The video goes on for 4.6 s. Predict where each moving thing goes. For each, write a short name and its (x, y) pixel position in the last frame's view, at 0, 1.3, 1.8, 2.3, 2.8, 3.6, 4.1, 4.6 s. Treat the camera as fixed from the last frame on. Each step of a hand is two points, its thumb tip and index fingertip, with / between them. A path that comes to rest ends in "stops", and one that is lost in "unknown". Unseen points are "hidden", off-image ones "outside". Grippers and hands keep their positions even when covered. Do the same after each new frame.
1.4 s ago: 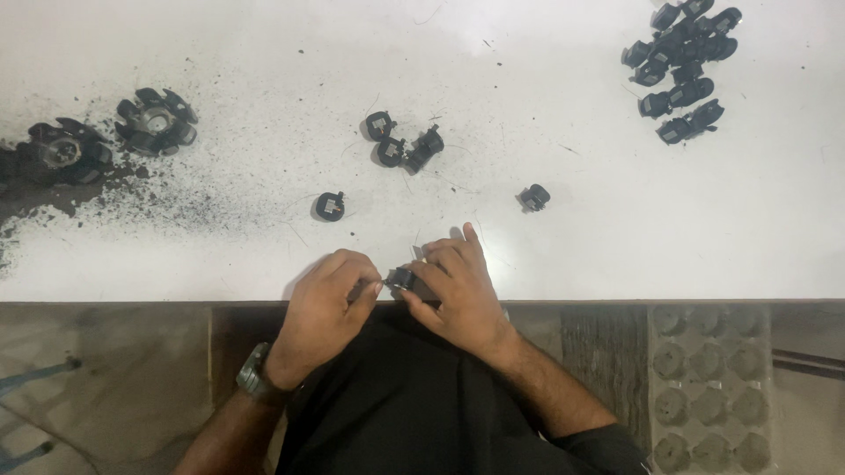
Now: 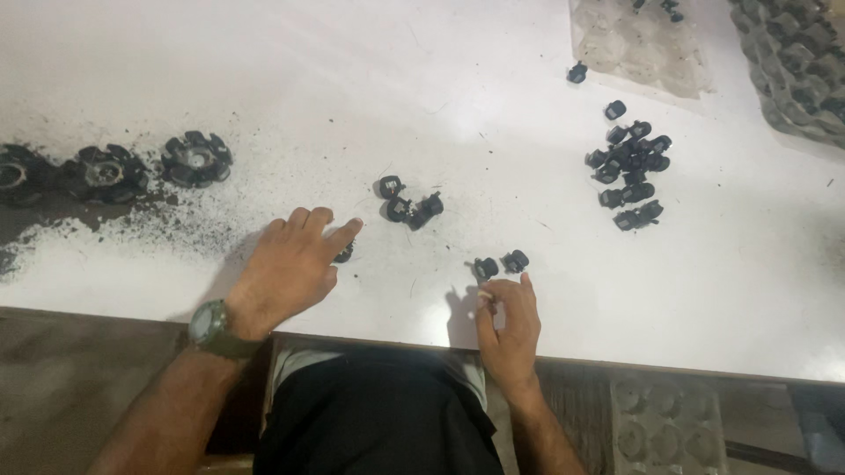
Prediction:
small black coil: (343, 251) (400, 312) (396, 309) (401, 305) (398, 303) (398, 304) (421, 308) (431, 312)
small snips with taped handle: (483, 290) (415, 298) (411, 343) (410, 344) (408, 342) (414, 316) (419, 300) (413, 304)
left hand: (324, 259)/(349, 224) (373, 331)/(368, 327) (381, 327)/(380, 316) (386, 330)/(385, 326) (378, 324)/(380, 317) (368, 313)/(365, 306) (384, 321)/(381, 314) (388, 324)/(386, 317)
right hand: (482, 300)/(479, 290) (394, 335)/(405, 305) (401, 340)/(407, 326) (400, 337)/(404, 324) (399, 341)/(402, 328) (411, 331)/(404, 314) (397, 338)/(409, 310) (397, 347)/(403, 319)

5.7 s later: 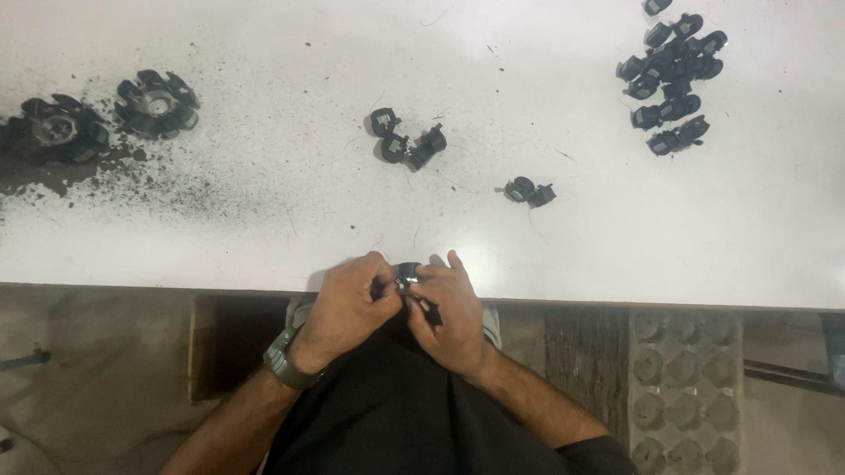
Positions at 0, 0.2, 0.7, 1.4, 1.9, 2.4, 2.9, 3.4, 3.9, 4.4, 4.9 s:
small black coil: (407, 274) (408, 274) (551, 211) stops
small black coil: (419, 156) (419, 156) (419, 156) (415, 260) (423, 266) (418, 265) (418, 261) stops
small black coil: (393, 148) (393, 148) (396, 145) (406, 95) stops
small snips with taped handle: (425, 306) (427, 306) (518, 237) (442, 244) (442, 247) (444, 246) (438, 294) (435, 293) (433, 295) hidden hidden
left hand: (390, 286)/(384, 285) (389, 284)/(384, 283) (422, 191)/(399, 165) (407, 277)/(408, 247) (411, 274)/(415, 262) (402, 285)/(400, 264) (405, 279)/(405, 268) (406, 273)/(406, 264) (408, 273)/(406, 264) (400, 275)/(402, 268) (399, 274)/(403, 267)
right hand: (411, 301)/(416, 287) (414, 301)/(417, 287) (510, 241)/(517, 230) (424, 281)/(432, 255) (423, 285)/(435, 256) (422, 282)/(436, 259) (426, 288)/(432, 277) (425, 289)/(428, 277) (423, 291)/(427, 279) (421, 290)/(420, 288) (421, 283)/(416, 278)

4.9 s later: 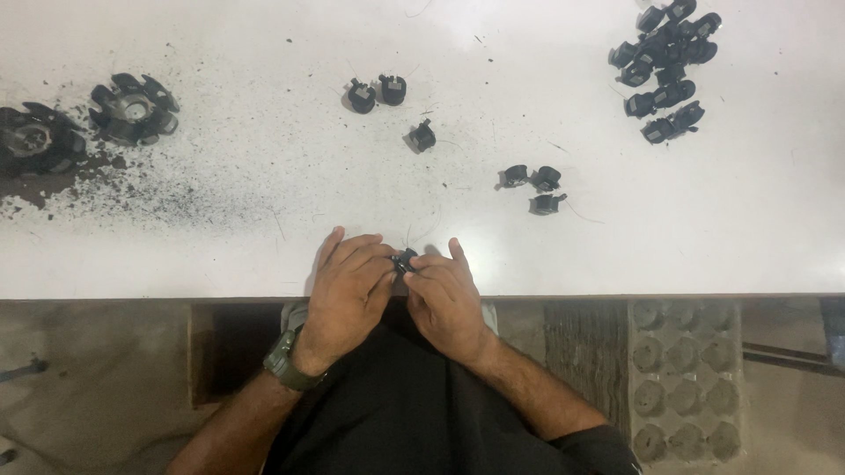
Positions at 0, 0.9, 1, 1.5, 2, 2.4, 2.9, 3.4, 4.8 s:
small black coil: (514, 175) (514, 175) (514, 175) (514, 175) (514, 175) (514, 175) (514, 175) (555, 130) (525, 267)
small black coil: (405, 260) (406, 262) (410, 264) (411, 271) (414, 269) (412, 269) (533, 189) stops
small snips with taped handle: hidden (430, 245) (430, 245) (424, 249) (435, 296) (426, 304) (520, 236) (566, 226) (541, 252)
left hand: (391, 276)/(395, 268) (391, 267)/(392, 249) (396, 268)/(394, 259) (399, 275)/(398, 267) (398, 274)/(388, 276) (398, 279)/(390, 282) (415, 178)/(412, 163) (551, 147)/(540, 109) (520, 209)/(546, 186)
right hand: (415, 284)/(409, 279) (409, 282)/(421, 255) (409, 283)/(421, 255) (407, 290)/(415, 261) (428, 293)/(430, 282) (415, 298)/(419, 287) (517, 237)/(527, 225) (565, 237)/(566, 228) (510, 277)/(532, 261)

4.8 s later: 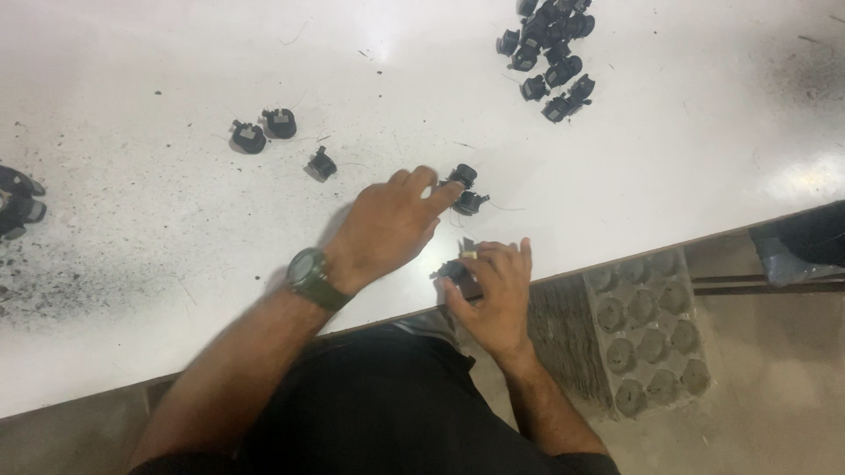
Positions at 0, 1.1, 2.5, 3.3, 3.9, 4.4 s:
small black coil: (453, 270) (509, 239) stops
small black coil: (444, 193) (378, 279) (370, 279) (446, 196) stops
small black coil: (321, 165) (321, 165) (321, 165) (339, 239) (338, 295) (336, 295)
small snips with taped handle: (467, 252) (395, 258) (390, 313) (417, 251) (357, 270) (369, 297)
left hand: (433, 216)/(452, 189) (383, 304)/(363, 295) (355, 297)/(353, 296) (341, 254)/(339, 239) (318, 318)/(316, 303) (333, 309)/(323, 295)
right hand: (443, 283)/(460, 263) (382, 301)/(387, 266) (379, 308)/(375, 295) (422, 277)/(410, 264) (339, 310)/(347, 283) (369, 310)/(364, 293)

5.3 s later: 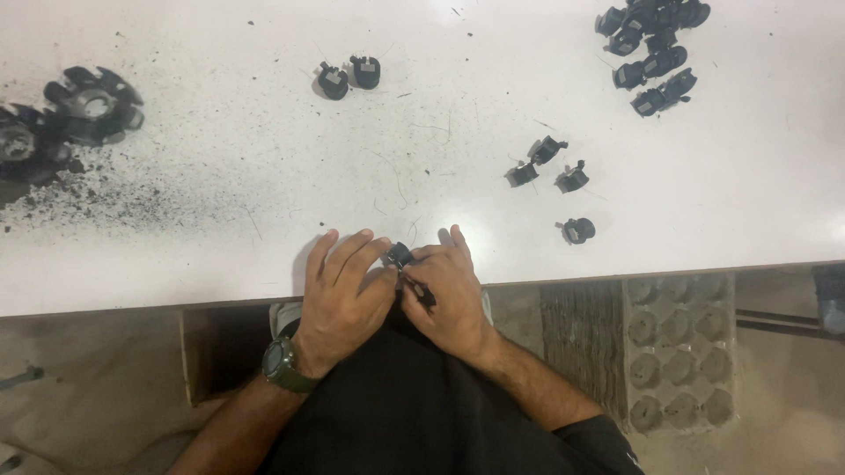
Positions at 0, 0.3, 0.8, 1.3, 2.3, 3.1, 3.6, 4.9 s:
bunch of black coils: (652, 44) (652, 44) (652, 44) (652, 44) (652, 44) (652, 44) (652, 44) outside
small snips with taped handle: (419, 289) (416, 289) hidden hidden hidden (422, 253) (419, 293) outside
left hand: (391, 276)/(389, 273) (383, 269)/(382, 262) (381, 272)/(384, 263) (378, 275)/(376, 264) (375, 268)/(376, 263) (383, 273)/(373, 275) (383, 274)/(374, 274) unknown
right hand: (407, 285)/(408, 271) (407, 285)/(409, 273) (407, 283)/(402, 278) (414, 284)/(406, 276) (407, 273)/(413, 245) (416, 276)/(414, 262) (406, 285)/(410, 274) outside

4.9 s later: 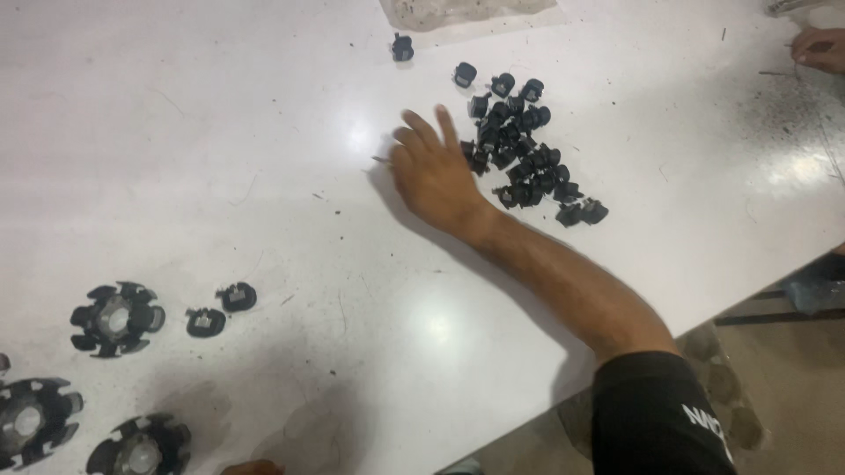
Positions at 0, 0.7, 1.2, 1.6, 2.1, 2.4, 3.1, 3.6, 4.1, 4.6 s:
small black coil: (206, 322) (206, 322) (206, 322) (206, 322) (206, 322) (235, 288) (336, 467) stops
bunch of black coils: (518, 142) (597, 130) (723, 106) hidden hidden hidden hidden hidden hidden hidden
small snips with taped handle: (384, 161) (500, 68) (524, 143) (388, 209) outside (414, 380) (348, 432) (354, 431) outside outside
right hand: (400, 166)/(400, 156) (505, 67)/(511, 72) (525, 149)/(528, 140) (395, 211)/(387, 188) outside (416, 391)/(418, 381) outside/(336, 446) outside/(346, 455) outside outside

